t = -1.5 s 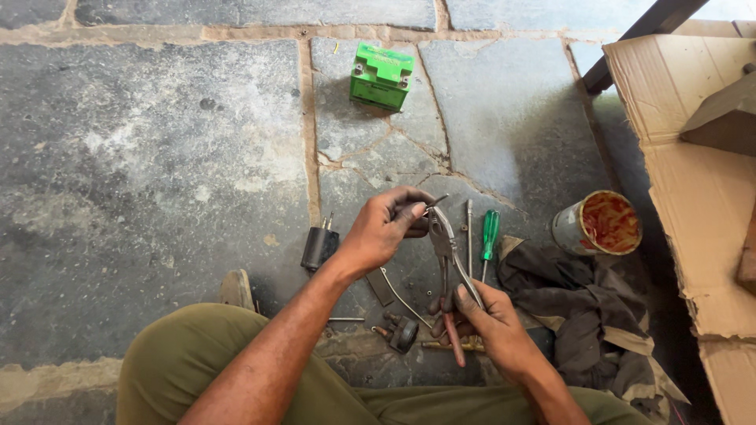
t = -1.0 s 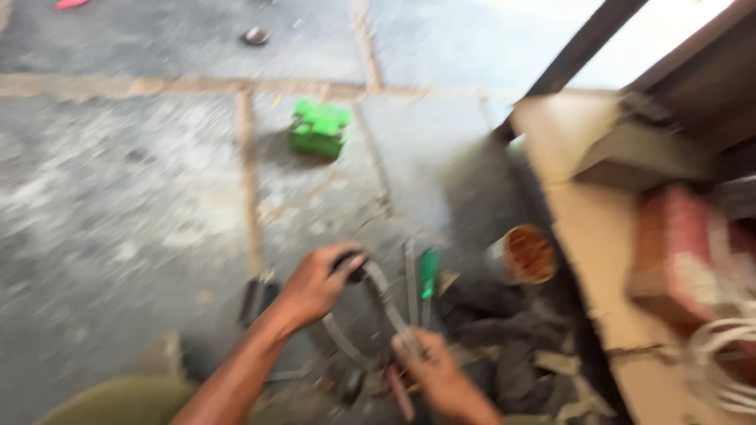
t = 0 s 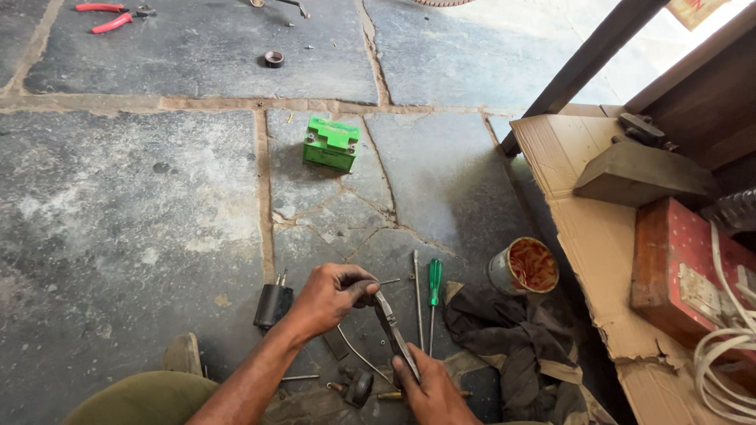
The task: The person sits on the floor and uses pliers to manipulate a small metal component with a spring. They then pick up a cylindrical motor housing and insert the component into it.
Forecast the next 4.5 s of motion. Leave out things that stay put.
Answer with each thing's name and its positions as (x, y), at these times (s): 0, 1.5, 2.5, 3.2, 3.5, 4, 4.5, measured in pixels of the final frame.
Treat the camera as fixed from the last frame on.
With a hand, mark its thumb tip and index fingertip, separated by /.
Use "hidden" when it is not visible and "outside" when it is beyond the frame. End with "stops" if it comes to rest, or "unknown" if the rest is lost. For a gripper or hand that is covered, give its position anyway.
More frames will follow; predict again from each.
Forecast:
steel pliers with one red handle: (396, 340) (422, 297) (415, 299) (415, 303) (414, 312) (417, 300) (419, 292)
small metal pin component with orange plate: (377, 286) (380, 274) (373, 271) (375, 270) (379, 280) (368, 277) (394, 321)
left hand: (376, 286)/(377, 286) (374, 277)/(383, 266) (368, 266)/(378, 251) (372, 272)/(380, 258) (377, 282)/(385, 270) (363, 280)/(378, 269) (391, 314)/(396, 313)
right hand: (395, 358)/(396, 368) (420, 328)/(410, 335) (428, 335)/(425, 301) (439, 339)/(428, 307) (441, 360)/(430, 316) (413, 331)/(406, 319) (401, 337)/(402, 321)

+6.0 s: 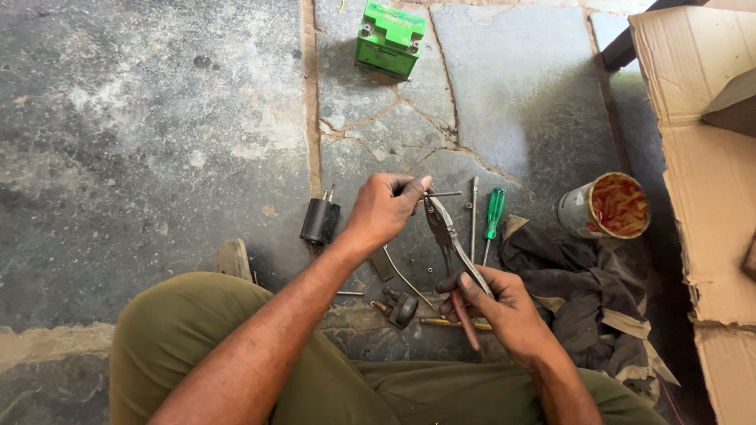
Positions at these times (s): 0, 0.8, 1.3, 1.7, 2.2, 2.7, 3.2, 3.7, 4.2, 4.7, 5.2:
steel pliers with one red handle: (450, 251) (446, 253) (456, 250) (455, 248) (455, 251) (450, 262) (441, 261) (500, 230) (483, 227) (484, 229) (483, 234)
left hand: (427, 179)/(409, 207) (420, 167)/(416, 203) (429, 206)/(444, 185) (435, 200)/(442, 184) (433, 201)/(446, 188) (435, 202)/(437, 199) (434, 201)/(431, 196) (434, 201)/(447, 185) (436, 202)/(441, 173) (440, 200)/(448, 172) (437, 200)/(447, 182)
right hand: (465, 278)/(451, 292) (473, 274)/(452, 292) (477, 271)/(453, 286) (475, 274)/(451, 283) (475, 278)/(457, 293) (453, 284)/(448, 313) (439, 281)/(439, 310) (481, 266)/(479, 260) (498, 272)/(498, 233) stops

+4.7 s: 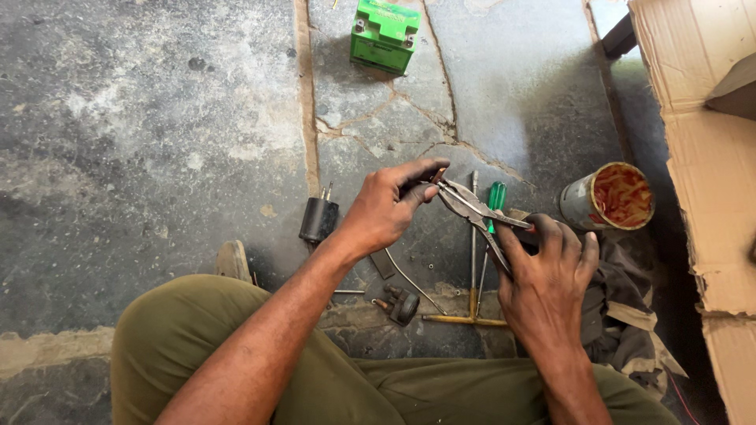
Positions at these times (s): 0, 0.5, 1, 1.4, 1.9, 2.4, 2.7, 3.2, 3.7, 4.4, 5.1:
steel pliers with one red handle: (486, 220) (485, 224) (478, 233) (476, 237) (478, 224) (476, 227) (474, 229) (477, 235) (478, 238) (457, 226) (525, 223)
small metal pin component with orange plate: (437, 181) (442, 183) (437, 195) (440, 199) (425, 190) (428, 194) (426, 196) (432, 199) (436, 204) (418, 183) (426, 197)
left hand: (439, 191)/(448, 162) (436, 191)/(447, 172) (415, 208)/(440, 181) (420, 211)/(449, 179) (420, 201)/(424, 182) (423, 202)/(433, 186) (422, 201)/(432, 186) (431, 204)/(444, 189) (434, 204)/(440, 190) (409, 172)/(424, 173) (422, 179)/(443, 193)
right hand: (499, 260)/(500, 224) (502, 261)/(501, 228) (511, 277)/(522, 256) (508, 282)/(516, 259) (496, 274)/(520, 237) (498, 273)/(519, 239) (500, 277)/(520, 240) (517, 275)/(532, 229) (502, 285)/(508, 228) (470, 262)/(473, 263) (516, 242)/(498, 242)

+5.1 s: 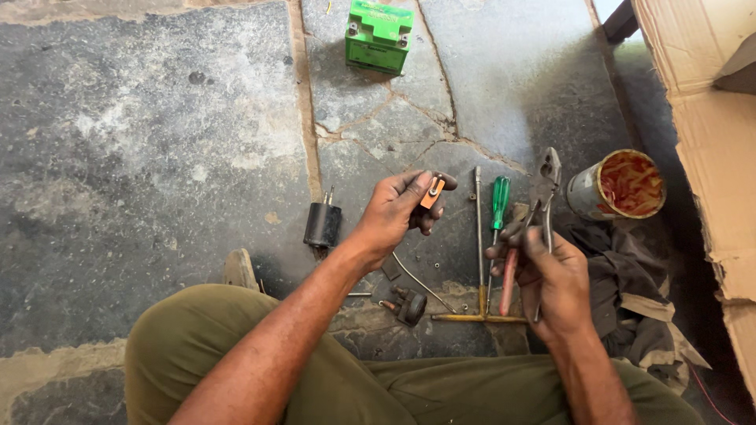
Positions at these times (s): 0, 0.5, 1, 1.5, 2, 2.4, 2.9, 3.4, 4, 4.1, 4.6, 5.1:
steel pliers with one red handle: (537, 213) (511, 209) (478, 222) (477, 224) (480, 221) (478, 225) (477, 226) (484, 219) (480, 217) (480, 217) (481, 222) (479, 214)
left hand: (428, 174)/(451, 187) (418, 170)/(441, 179) (424, 171)/(436, 178) (429, 175)/(432, 173) (431, 174)/(435, 177) (432, 177)/(438, 182) (432, 180)/(436, 184) (412, 171)/(424, 170) (417, 174)/(431, 170) (419, 176)/(432, 171) (429, 184)/(439, 177) (424, 175)/(433, 168)
right hand: (529, 233)/(510, 234) (495, 241)/(492, 227) (482, 257)/(487, 222) (499, 268)/(495, 227) (514, 262)/(496, 223) (515, 263)/(505, 230) (512, 267)/(516, 240) (485, 257)/(511, 224) (503, 264)/(514, 220) (504, 264)/(514, 222) (517, 271)/(518, 232) (490, 255)/(502, 228)

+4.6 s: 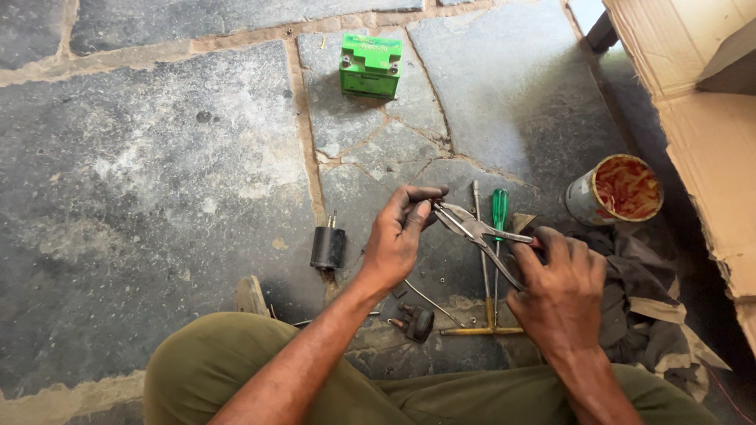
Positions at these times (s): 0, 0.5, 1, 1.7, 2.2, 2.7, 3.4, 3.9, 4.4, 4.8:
steel pliers with one red handle: (483, 236) (480, 228) (453, 252) (466, 251) (469, 257) (451, 251) (469, 238) stops
small metal pin component with orange plate: (436, 207) (434, 197) (439, 190) (442, 196) (449, 200) (423, 196) (415, 202) (426, 207) (429, 210) (429, 203)
left hand: (428, 203)/(438, 195) (423, 194)/(432, 187) (426, 196)/(433, 178) (436, 210)/(445, 188) (442, 210)/(447, 196) (417, 193)/(425, 194) (395, 181)/(427, 194) (412, 189)/(444, 190) (416, 190)/(449, 198) (412, 191)/(441, 186)
right hand: (522, 283)/(519, 244) (494, 268)/(504, 241) (476, 280)/(454, 298) (489, 278)/(467, 299) (485, 283)/(474, 311) (459, 283)/(462, 297) (476, 279)/(478, 240) (483, 276)/(476, 237) (502, 283)/(485, 243) (498, 283)/(487, 241)

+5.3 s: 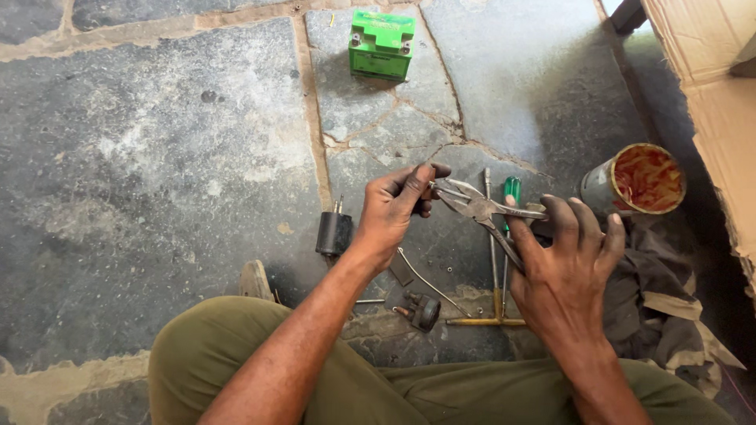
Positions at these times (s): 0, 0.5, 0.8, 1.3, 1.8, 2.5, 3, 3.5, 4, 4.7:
steel pliers with one red handle: (490, 215) (486, 220) (484, 221) (482, 226) (497, 208) (530, 205) (522, 210) (516, 211) (513, 213) (475, 228)
small metal pin component with orange plate: (432, 185) (434, 193) (432, 193) (436, 194) (420, 192) (411, 198) (414, 204) (410, 221) (408, 212) (455, 257)
left hand: (426, 171)/(444, 176) (434, 179)/(451, 185) (433, 177)/(449, 185) (435, 180)/(448, 190) (417, 175)/(438, 192) (403, 166)/(432, 204) (397, 159)/(428, 221) (406, 167)/(405, 221) (396, 164)/(402, 212) (472, 222)/(454, 247)
right hand: (520, 254)/(511, 220) (517, 256)/(508, 225) (520, 261)/(508, 229) (525, 271)/(507, 230) (500, 252)/(512, 218) (515, 239)/(516, 216) (508, 241)/(509, 219) (504, 244)/(504, 218) (502, 246)/(501, 231) (466, 268)/(457, 269)

